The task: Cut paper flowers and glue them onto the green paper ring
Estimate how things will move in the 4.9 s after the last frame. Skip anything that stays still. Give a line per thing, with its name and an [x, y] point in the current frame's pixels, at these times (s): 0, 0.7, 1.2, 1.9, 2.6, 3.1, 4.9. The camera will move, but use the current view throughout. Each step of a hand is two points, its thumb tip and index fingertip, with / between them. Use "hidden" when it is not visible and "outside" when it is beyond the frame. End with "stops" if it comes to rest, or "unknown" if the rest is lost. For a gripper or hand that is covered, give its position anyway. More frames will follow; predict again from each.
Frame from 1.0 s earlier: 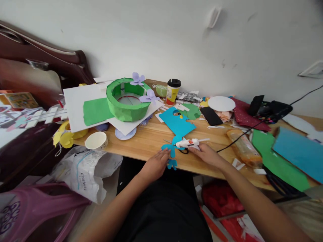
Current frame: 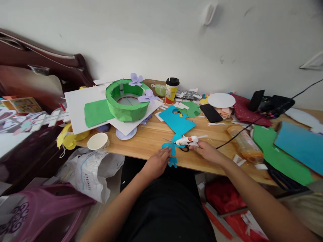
white hot glue gun: [190, 141] [192, 143] [214, 135] [216, 141] stops
large blue paper flower: [172, 145] [172, 145] [159, 147] [152, 148] [152, 146] stops
small blue paper flower: [173, 162] [173, 162] [158, 160] [155, 157] [152, 149] stops
left hand: [168, 159]/[173, 152] [169, 159]/[173, 152] [154, 159]/[158, 155] [153, 159]/[151, 162] [149, 157]/[148, 145] [148, 156]/[150, 147] [146, 155]/[148, 146]
right hand: [189, 146]/[188, 147] [192, 149]/[192, 150] [214, 138]/[214, 143] [157, 156]/[155, 151] [154, 144]/[154, 144] [154, 144]/[154, 143] [172, 140]/[170, 139]

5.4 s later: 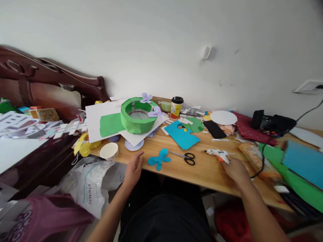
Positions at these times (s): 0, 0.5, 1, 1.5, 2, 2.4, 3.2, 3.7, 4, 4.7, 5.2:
white hot glue gun: [220, 155] [224, 156] [229, 158] [238, 133] [226, 130] [213, 126] [187, 132] [185, 132] [186, 130] [190, 131] [193, 131]
green paper ring with purple flowers: [139, 115] [139, 115] [139, 115] [139, 115] [138, 115] [149, 118] [164, 125] stops
left hand: [142, 159]/[144, 153] [149, 164]/[154, 158] [157, 163]/[158, 156] [139, 148]/[139, 138] [139, 124]/[139, 119] [153, 127]/[151, 123] [155, 137]/[155, 128] [155, 138]/[159, 130] stops

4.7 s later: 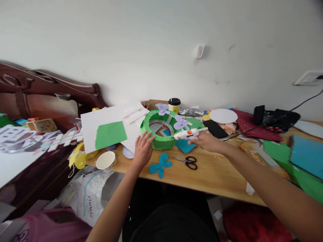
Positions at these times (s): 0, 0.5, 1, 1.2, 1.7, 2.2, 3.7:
white hot glue gun: [189, 134] [192, 134] [212, 131] [232, 151] [230, 156] stops
large blue paper flower: [161, 165] [161, 165] [161, 165] [161, 165] [163, 166] [163, 169] [171, 136]
small blue paper flower: [161, 165] [161, 165] [161, 165] [161, 165] [163, 166] [163, 169] [171, 136]
left hand: [150, 144]/[155, 137] [151, 144]/[155, 137] [147, 150]/[150, 140] [147, 164]/[147, 157] [153, 170]/[152, 169] [152, 169]/[150, 159] [162, 136]/[163, 131]
right hand: [187, 142]/[189, 142] [189, 142]/[189, 142] [207, 140]/[212, 146] [229, 156]/[234, 163] [193, 164]/[193, 161] [168, 162]/[167, 157] [179, 132]/[179, 127]

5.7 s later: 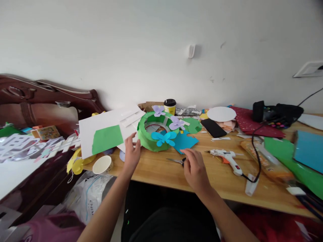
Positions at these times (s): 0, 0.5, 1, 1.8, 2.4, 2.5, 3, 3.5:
right hand: [187, 157]/[180, 150] [173, 138]/[178, 136] [175, 134]/[178, 133] [173, 134]/[175, 137] [168, 147]/[161, 141] [168, 147]/[162, 139] [169, 144]/[164, 138] [180, 147]/[176, 142]

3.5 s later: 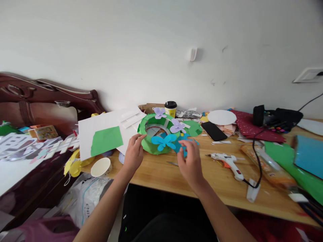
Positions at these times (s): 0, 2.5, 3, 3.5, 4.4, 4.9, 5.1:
large blue paper flower: [165, 142] [128, 171] [125, 144] [133, 149] stops
small blue paper flower: [165, 142] [129, 172] [126, 144] [134, 149] stops
green paper ring with purple flowers: [157, 132] [139, 145] [135, 134] [139, 136] stops
blue paper sheet with cut-outs: [186, 143] [186, 143] [186, 143] [186, 143] [182, 139] [203, 200] [200, 226]
left hand: [141, 145]/[147, 136] [112, 148]/[111, 140] [115, 130]/[119, 139] unknown
right hand: [182, 151]/[178, 146] [188, 183]/[188, 183] [188, 182]/[188, 185] [188, 182]/[188, 185] [185, 177]/[183, 167] [225, 189]/[219, 167] [208, 205]/[201, 197]

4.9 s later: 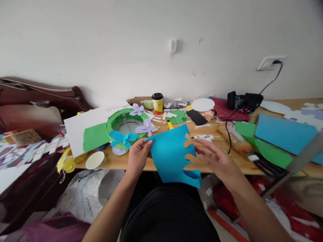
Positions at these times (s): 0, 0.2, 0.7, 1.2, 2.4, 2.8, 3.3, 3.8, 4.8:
blue paper sheet with cut-outs: [173, 156] [172, 169] [168, 177] [166, 172] [170, 178] [172, 175] [180, 178] [171, 182] [163, 166]
left hand: [153, 140]/[153, 142] [150, 148]/[151, 153] [161, 175]/[164, 168] [159, 171]/[163, 166] [156, 177]/[160, 162] [166, 171]/[170, 174] [154, 181]/[160, 182] [162, 176]/[164, 167] [165, 175]/[168, 170]
right hand: [197, 156]/[195, 142] [185, 170]/[182, 167] [181, 175]/[177, 172] [176, 167]/[175, 163] [178, 167]/[179, 161] [181, 162]/[181, 160] [182, 164]/[180, 162] [176, 165]/[176, 171] [174, 157]/[173, 161]

